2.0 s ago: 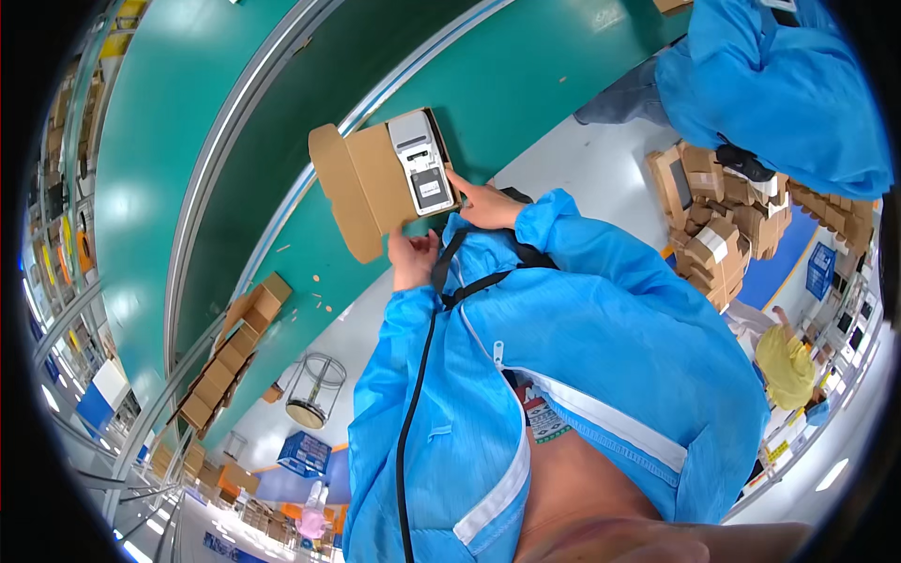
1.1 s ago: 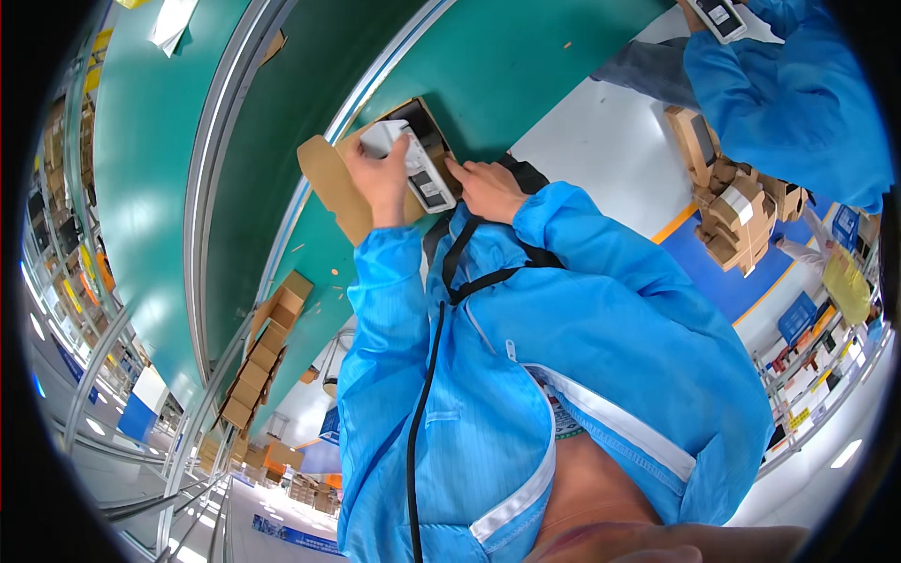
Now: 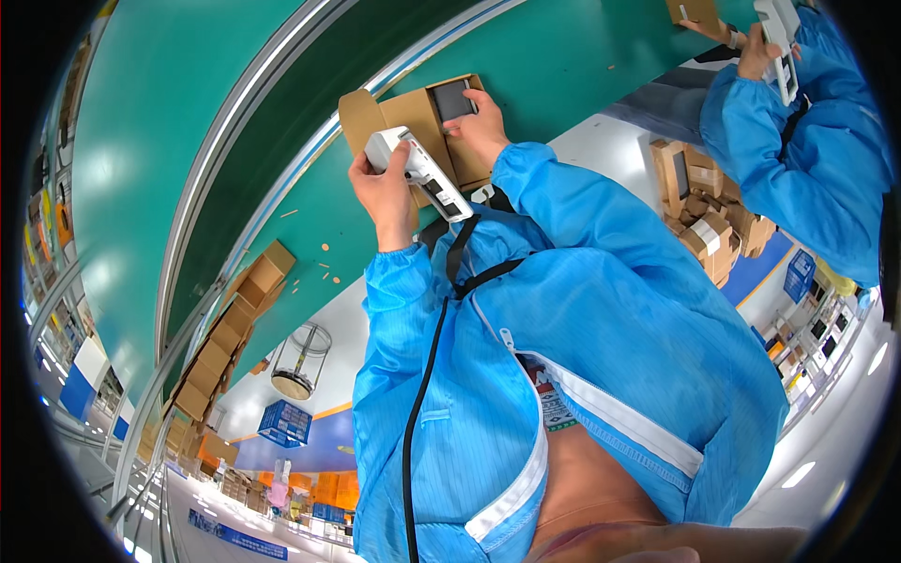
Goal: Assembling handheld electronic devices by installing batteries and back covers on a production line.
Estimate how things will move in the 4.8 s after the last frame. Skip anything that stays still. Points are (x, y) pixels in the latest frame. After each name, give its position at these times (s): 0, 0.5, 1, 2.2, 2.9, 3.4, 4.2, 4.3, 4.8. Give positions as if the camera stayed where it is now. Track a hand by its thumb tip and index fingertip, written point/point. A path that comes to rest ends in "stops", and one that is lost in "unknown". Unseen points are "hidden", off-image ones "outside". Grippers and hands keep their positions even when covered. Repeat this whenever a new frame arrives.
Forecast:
white handheld payment terminal: (421, 172) (423, 176) (425, 170) (436, 160) (452, 146) stops
black battery pack: (452, 100) (447, 109) (444, 109) (541, 171) (520, 159) (492, 176) (473, 170) (470, 166) (470, 162)
left hand: (402, 144)/(370, 150) (403, 150)/(376, 157) (405, 146)/(380, 151) (415, 129)/(378, 138) (434, 117)/(392, 118) (469, 178)/(493, 178) (460, 188)/(452, 188) (467, 183)/(457, 185) (466, 177)/(461, 185)
right hand: (458, 121)/(462, 96) (449, 124)/(464, 103) (453, 123)/(460, 103) (537, 171)/(526, 160) (525, 136)/(505, 134) (499, 184)/(490, 169) (484, 175)/(490, 173) (478, 168)/(484, 167) (484, 157)/(493, 160)

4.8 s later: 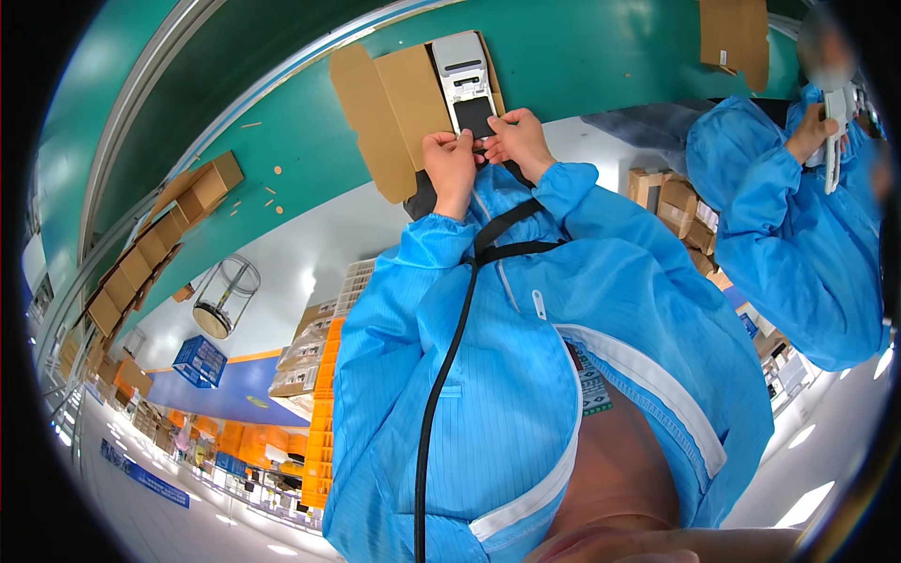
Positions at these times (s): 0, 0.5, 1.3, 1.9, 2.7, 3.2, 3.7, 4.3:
white handheld payment terminal: (465, 84) (465, 86) (468, 91) (470, 110) (504, 116) (506, 116) (514, 117) (525, 106)
black battery pack: (474, 117) (473, 117) (484, 118) (506, 144) (581, 119) (591, 144) (552, 189) (584, 149)
left hand: (465, 130)/(457, 138) (464, 128)/(455, 138) (437, 93)/(415, 86) (440, 94)/(449, 74) (467, 86)/(471, 69) (446, 68)/(492, 53) (447, 74)/(510, 46) (487, 113)/(493, 33)
right hand: (491, 116)/(498, 123) (490, 117)/(506, 124) (446, 65)/(470, 19) (510, 185)/(514, 112) (593, 128)/(571, 96) (604, 160)/(613, 129) (582, 214)/(592, 215) (616, 177)/(604, 128)

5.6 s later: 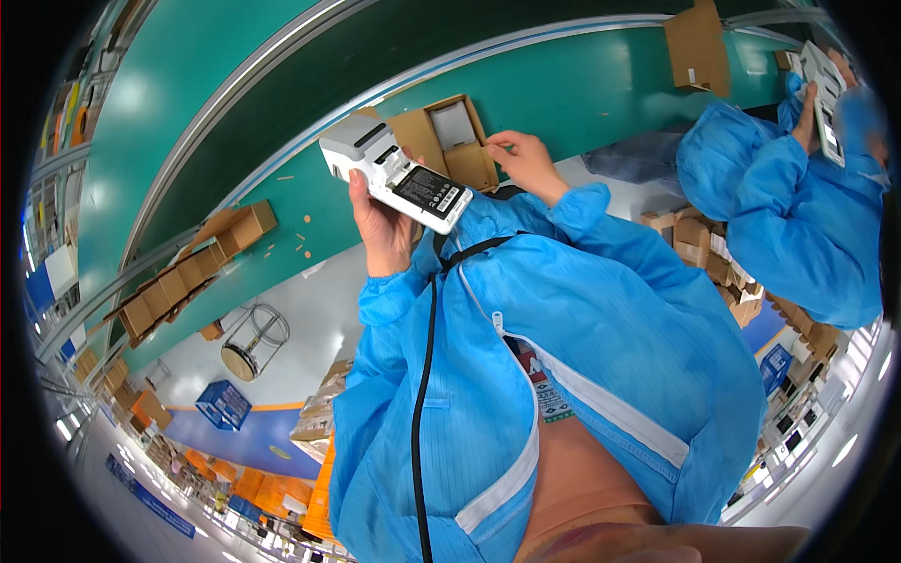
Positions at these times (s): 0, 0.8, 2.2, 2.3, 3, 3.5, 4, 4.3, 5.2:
white handheld payment terminal: (393, 172) (348, 201) (333, 182) (337, 175) (341, 176) (333, 184) stops
black battery pack: (429, 191) (382, 220) (366, 207) (375, 193) (378, 196) (375, 212) (378, 221) (379, 222) (367, 231)
gray back cover with QR label: (452, 125) (454, 128) (380, 143) (376, 146) (395, 148) (415, 160) (424, 183) (480, 146) (388, 224)
left hand: (350, 173)/(371, 144) (306, 201)/(341, 174) (278, 181)/(323, 137) (282, 176)/(323, 134) (290, 174)/(330, 134) (278, 186)/(323, 141) (280, 191)/(327, 143) (283, 189)/(327, 140) (277, 187)/(328, 136)
right hand: (491, 143)/(488, 142) (467, 136)/(477, 113) (403, 166)/(392, 136) (396, 170)/(389, 139) (402, 186)/(401, 146) (435, 179)/(422, 161) (452, 183)/(451, 156) (491, 142)/(477, 119) (436, 234)/(401, 226)

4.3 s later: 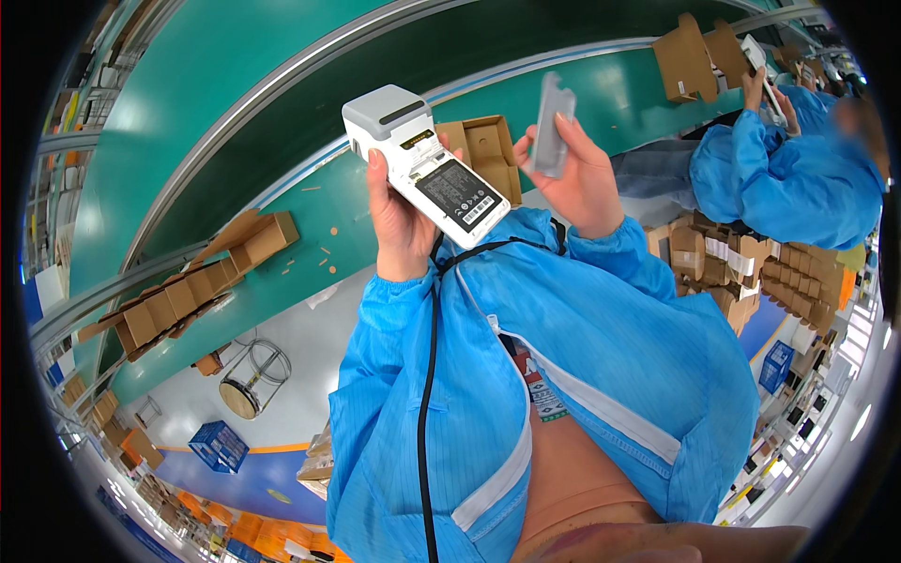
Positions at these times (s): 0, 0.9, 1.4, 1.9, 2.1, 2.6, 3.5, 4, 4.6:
white handheld payment terminal: (420, 160) (420, 159) (424, 154) (423, 152) (426, 154) (423, 154) (424, 155) (429, 152) (433, 148)
black battery pack: (459, 196) (453, 200) (449, 214) (450, 213) hidden hidden hidden hidden hidden
gray back cover with QR label: (552, 127) (492, 179) (478, 190) (476, 189) (470, 194) (466, 196) (466, 202) (470, 194) (470, 183)
left hand: (369, 154)/(404, 121) (367, 148)/(413, 113) (370, 147)/(419, 108) (370, 146)/(420, 107) (370, 145)/(414, 106) (370, 151)/(419, 108) (368, 154)/(419, 106) (374, 145)/(426, 105) (389, 131)/(428, 111)
right hand: (561, 123)/(545, 107) (527, 194)/(510, 177) (520, 211)/(492, 201) (518, 210)/(490, 200) (513, 212)/(486, 199) (515, 223)/(482, 203) (519, 231)/(482, 212) (518, 233)/(486, 201) (493, 238)/(484, 187)

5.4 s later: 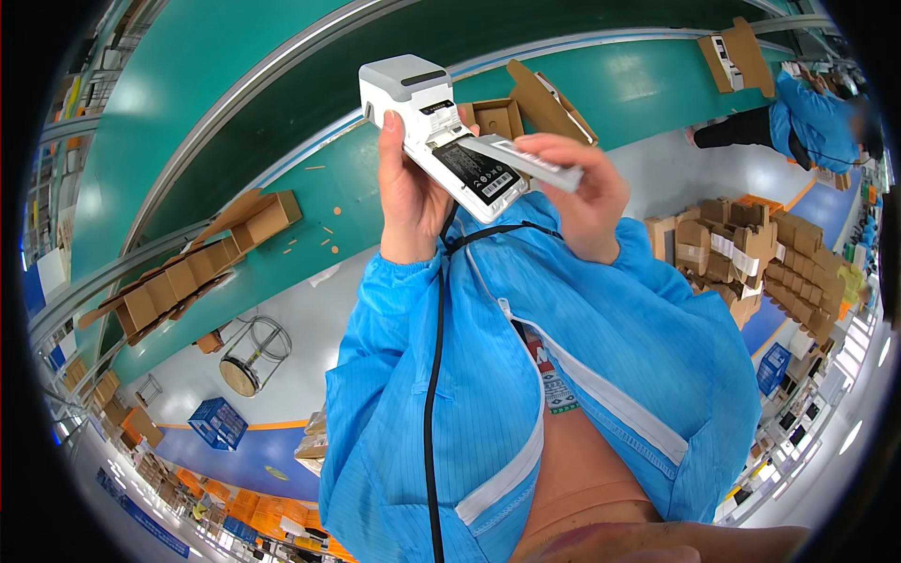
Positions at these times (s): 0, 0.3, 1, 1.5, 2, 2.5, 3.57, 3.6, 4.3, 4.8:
white handheld payment terminal: (436, 135) (443, 139) (447, 141) (452, 140) (453, 135) (454, 139) (456, 130) (456, 129) (472, 136) (493, 148)
gray back cover with QR label: (521, 160) (576, 128) (529, 157) (487, 190) (488, 182) (489, 186) (487, 169) (487, 169) (494, 183) (513, 197)
left hand: (381, 115)/(429, 91) (391, 123)/(427, 96) (389, 123)/(439, 90) (386, 129)/(444, 87) (389, 122)/(457, 87) (392, 122)/(459, 90) (400, 108)/(455, 80) (401, 108)/(457, 80) (418, 112)/(473, 85) (439, 117)/(493, 101)
right hand: (537, 182)/(538, 148) (594, 121)/(574, 95) (554, 163)/(556, 141) (529, 208)/(503, 189) (547, 218)/(507, 176) (520, 220)/(502, 177) (513, 213)/(506, 184) (512, 214)/(506, 183) (514, 240)/(501, 195) (520, 251)/(530, 153)

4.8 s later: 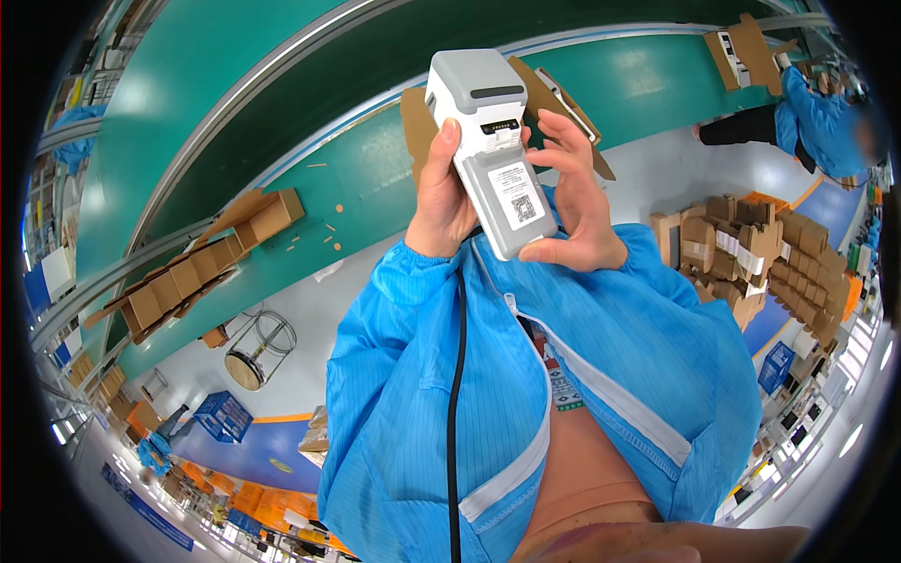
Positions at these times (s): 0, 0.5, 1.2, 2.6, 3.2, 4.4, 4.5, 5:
white handheld payment terminal: (491, 149) (440, 133) (462, 125) (445, 131) (436, 139) (446, 140) (446, 137) (456, 139)
gray back cover with QR label: (511, 198) (502, 154) (514, 134) (491, 161) (483, 170) (481, 162) (479, 159) (486, 165)
left hand: (436, 119)/(492, 101) (420, 158)/(415, 87) (427, 160)/(410, 81) (415, 127)/(425, 82) (395, 136)/(426, 85) (398, 114)/(438, 94) (395, 112)/(440, 95) (410, 111)/(453, 93)
right hand: (519, 253)/(528, 155) (528, 214)/(538, 125) (570, 164)/(562, 93) (515, 209)/(511, 141) (530, 177)/(504, 145) (536, 181)/(513, 155) (536, 180)/(513, 156) (510, 217)/(500, 165)

